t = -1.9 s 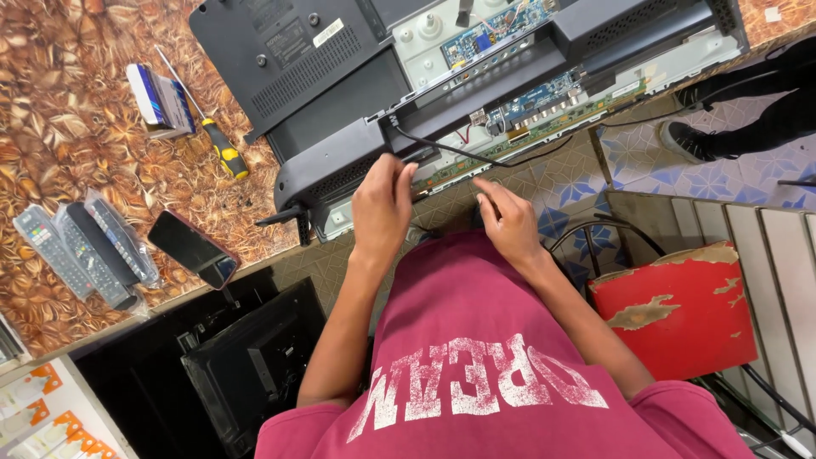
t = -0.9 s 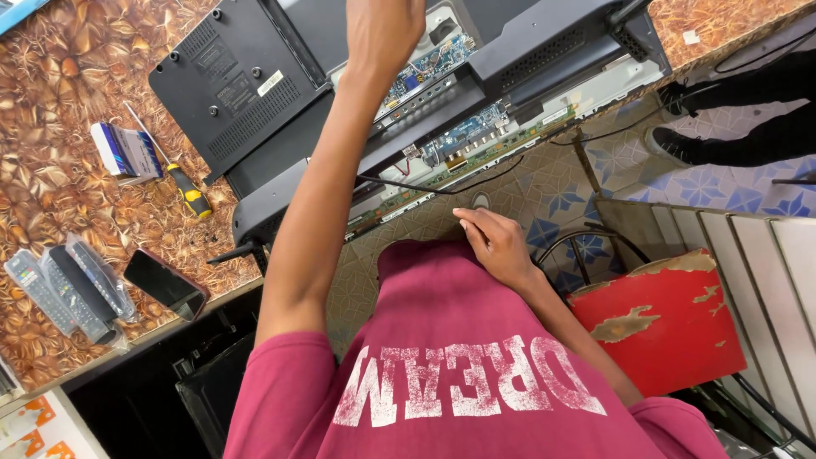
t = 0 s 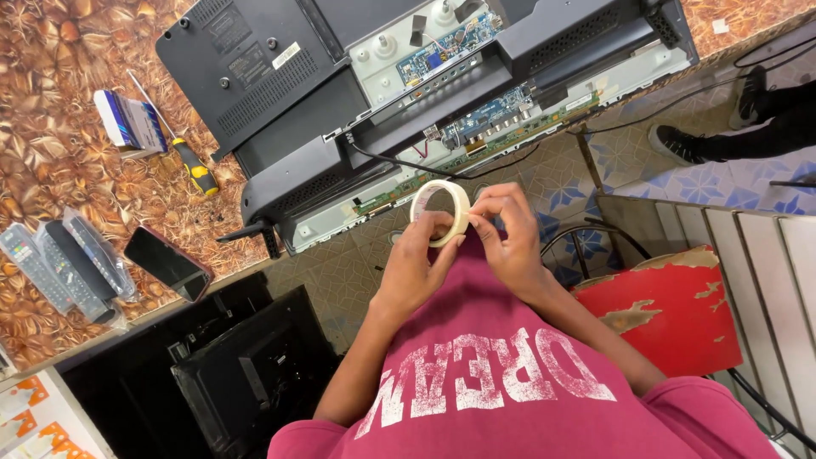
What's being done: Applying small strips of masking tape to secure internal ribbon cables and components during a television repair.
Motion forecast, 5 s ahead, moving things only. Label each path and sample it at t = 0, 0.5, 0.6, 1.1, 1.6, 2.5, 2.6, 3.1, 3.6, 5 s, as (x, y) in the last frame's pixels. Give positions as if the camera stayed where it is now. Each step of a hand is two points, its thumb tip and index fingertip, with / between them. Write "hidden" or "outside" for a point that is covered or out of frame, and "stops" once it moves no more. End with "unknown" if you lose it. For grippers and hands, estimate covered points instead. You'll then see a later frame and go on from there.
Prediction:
roll of masking tape: (440, 212) (426, 243) (418, 245) (407, 248) (407, 249) (187, 294) (186, 282) (214, 234) stops
left hand: (462, 240)/(452, 221) (447, 245)/(449, 240) (445, 246)/(449, 241) (444, 250)/(447, 247) (446, 252)/(448, 250) (207, 293)/(171, 296) (197, 282)/(165, 283) (242, 239)/(229, 229) (363, 236)/(356, 229) (427, 227)/(415, 192)
right hand: (471, 212)/(470, 207) (451, 230)/(466, 190) (440, 241)/(446, 213) (448, 240)/(450, 242) (451, 240)/(452, 245) (468, 220)/(467, 200) (466, 220)/(462, 206) (469, 222)/(464, 215) (470, 216)/(464, 209) (462, 215)/(454, 207)

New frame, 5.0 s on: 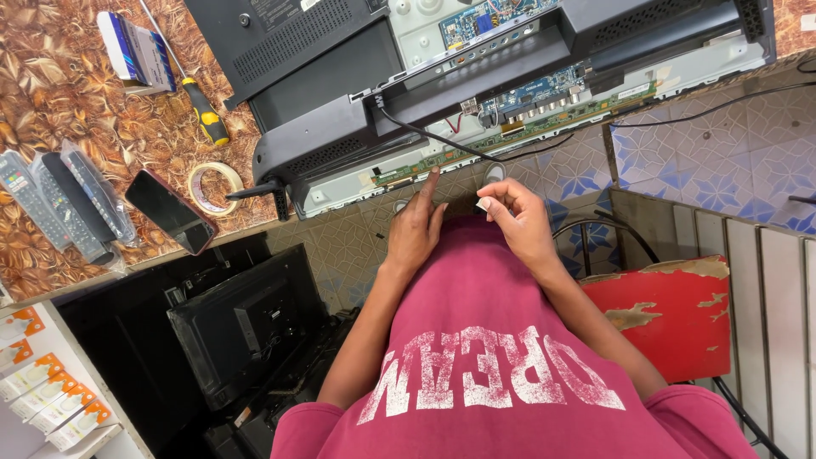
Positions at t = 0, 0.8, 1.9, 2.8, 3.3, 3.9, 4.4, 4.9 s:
small strip of masking tape: (483, 204) (557, 173) (600, 158) hidden hidden hidden hidden hidden
left hand: (444, 207)/(438, 168) (458, 196)/(448, 157) (480, 190)/(459, 160) (485, 189)/(465, 161) (485, 189)/(466, 161) (491, 186)/(478, 158) (495, 182)/(487, 157) (476, 186)/(451, 164)
right hand: (485, 199)/(477, 190) (560, 169)/(569, 138) (602, 156)/(630, 103) (660, 133)/(672, 79) (672, 125)/(679, 73) (633, 145)/(633, 98) (617, 151)/(605, 111) (605, 158)/(593, 120)

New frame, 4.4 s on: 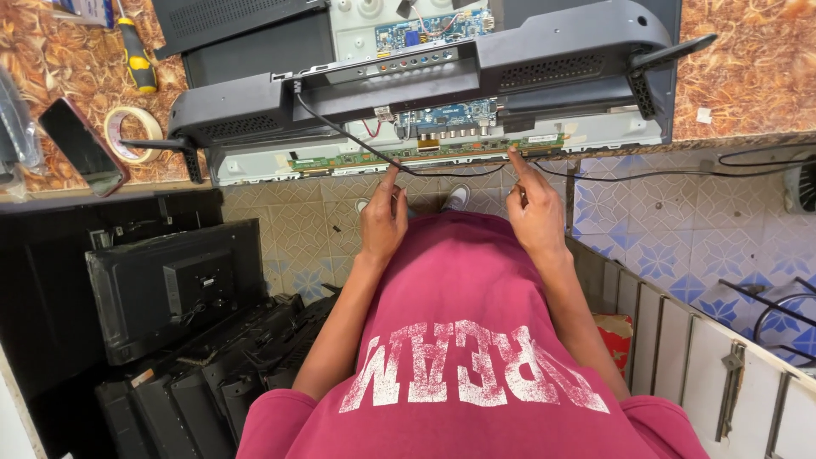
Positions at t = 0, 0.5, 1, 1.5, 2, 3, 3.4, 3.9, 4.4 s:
small strip of masking tape: hidden hidden (493, 197) (492, 199) (489, 198) (449, 197) (389, 213) (324, 225) (300, 224)
left hand: (402, 191)/(397, 165) (386, 191)/(361, 163) (382, 191)/(359, 163) (380, 191)/(351, 165) (356, 188)/(319, 164) (375, 192)/(370, 174) (398, 221)/(388, 200) (319, 226)/(317, 222) (295, 228)/(293, 227)
right hand: (518, 189)/(510, 148) (506, 192)/(499, 154) (500, 192)/(492, 158) (499, 193)/(489, 160) (496, 193)/(486, 161) (457, 201)/(451, 153) (399, 216)/(373, 179) (331, 224)/(325, 220) (305, 227)/(308, 223)

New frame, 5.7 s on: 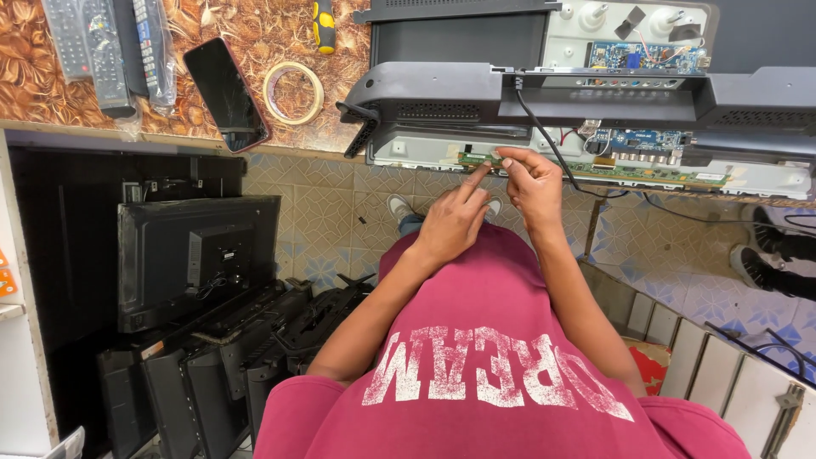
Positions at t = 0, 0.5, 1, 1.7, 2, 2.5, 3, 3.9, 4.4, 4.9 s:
left hand: (486, 206)/(486, 200) (489, 207)/(490, 198) (488, 209)/(489, 199) (487, 207)/(486, 195) (486, 208)/(484, 196) (484, 206)/(482, 199) (486, 209)/(484, 201) (489, 212)/(488, 206) (500, 211)/(498, 205) (504, 222)/(534, 206)
right hand: (506, 162)/(499, 150) (508, 160)/(503, 150) (499, 156)/(492, 148) (498, 158)/(491, 149) (500, 158)/(505, 144) (498, 152)/(507, 152) (496, 153)/(506, 152) (521, 182)/(527, 180) (524, 200)/(531, 198) (521, 214)/(525, 198)

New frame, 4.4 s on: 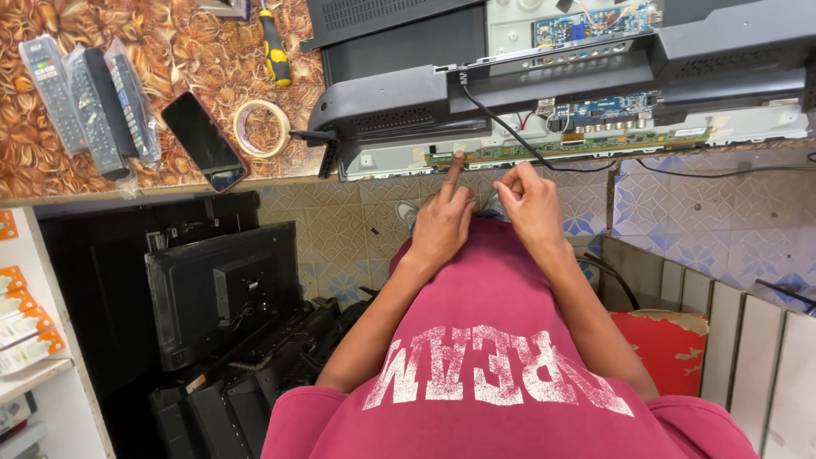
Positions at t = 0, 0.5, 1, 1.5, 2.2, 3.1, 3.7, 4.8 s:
small strip of masking tape: hidden (500, 198) (551, 189) (646, 182) (654, 171) (676, 173) (674, 168) (716, 138)
left hand: (473, 204)/(469, 199) (477, 214)/(502, 194) (527, 201)/(544, 181) (594, 195)/(612, 155) (573, 190)/(577, 147) (625, 190)/(659, 146) (629, 189)/(662, 146) (626, 192)/(645, 147)
right hand: (497, 189)/(504, 185) (493, 204)/(495, 187) (553, 192)/(549, 191) (650, 184)/(642, 184) (659, 174)/(650, 172) (681, 176)/(671, 177) (680, 172)/(671, 173) (730, 140)/(716, 149)

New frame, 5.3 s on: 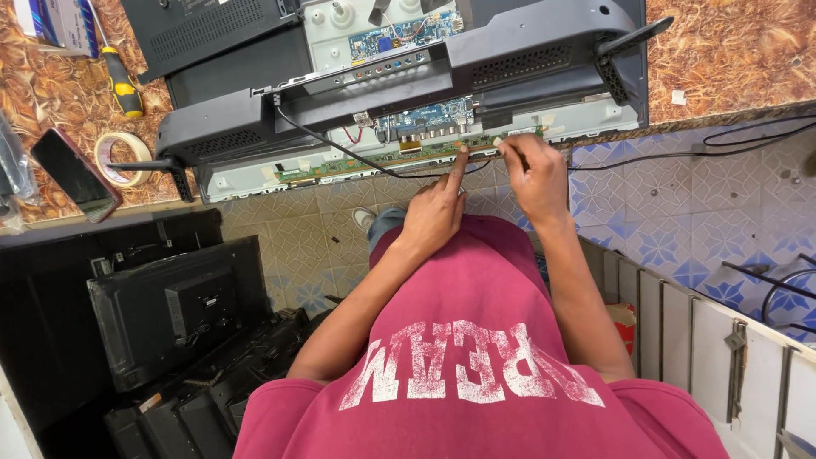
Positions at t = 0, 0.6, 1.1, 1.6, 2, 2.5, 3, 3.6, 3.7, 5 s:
small strip of masking tape: (498, 143) (512, 143) (491, 183) (488, 176) (496, 146) (490, 142) stops
left hand: (464, 197)/(465, 149) (472, 196)/(480, 156) (490, 184)/(491, 182) (483, 180)/(484, 174) (482, 183)/(486, 155) (484, 186)/(489, 145) stops
right hand: (503, 142)/(506, 143) (514, 144)/(521, 145) (495, 182)/(503, 175) (490, 174)/(489, 165) (498, 143)/(499, 141) (495, 137)/(495, 133) (496, 133)/(495, 132) stops

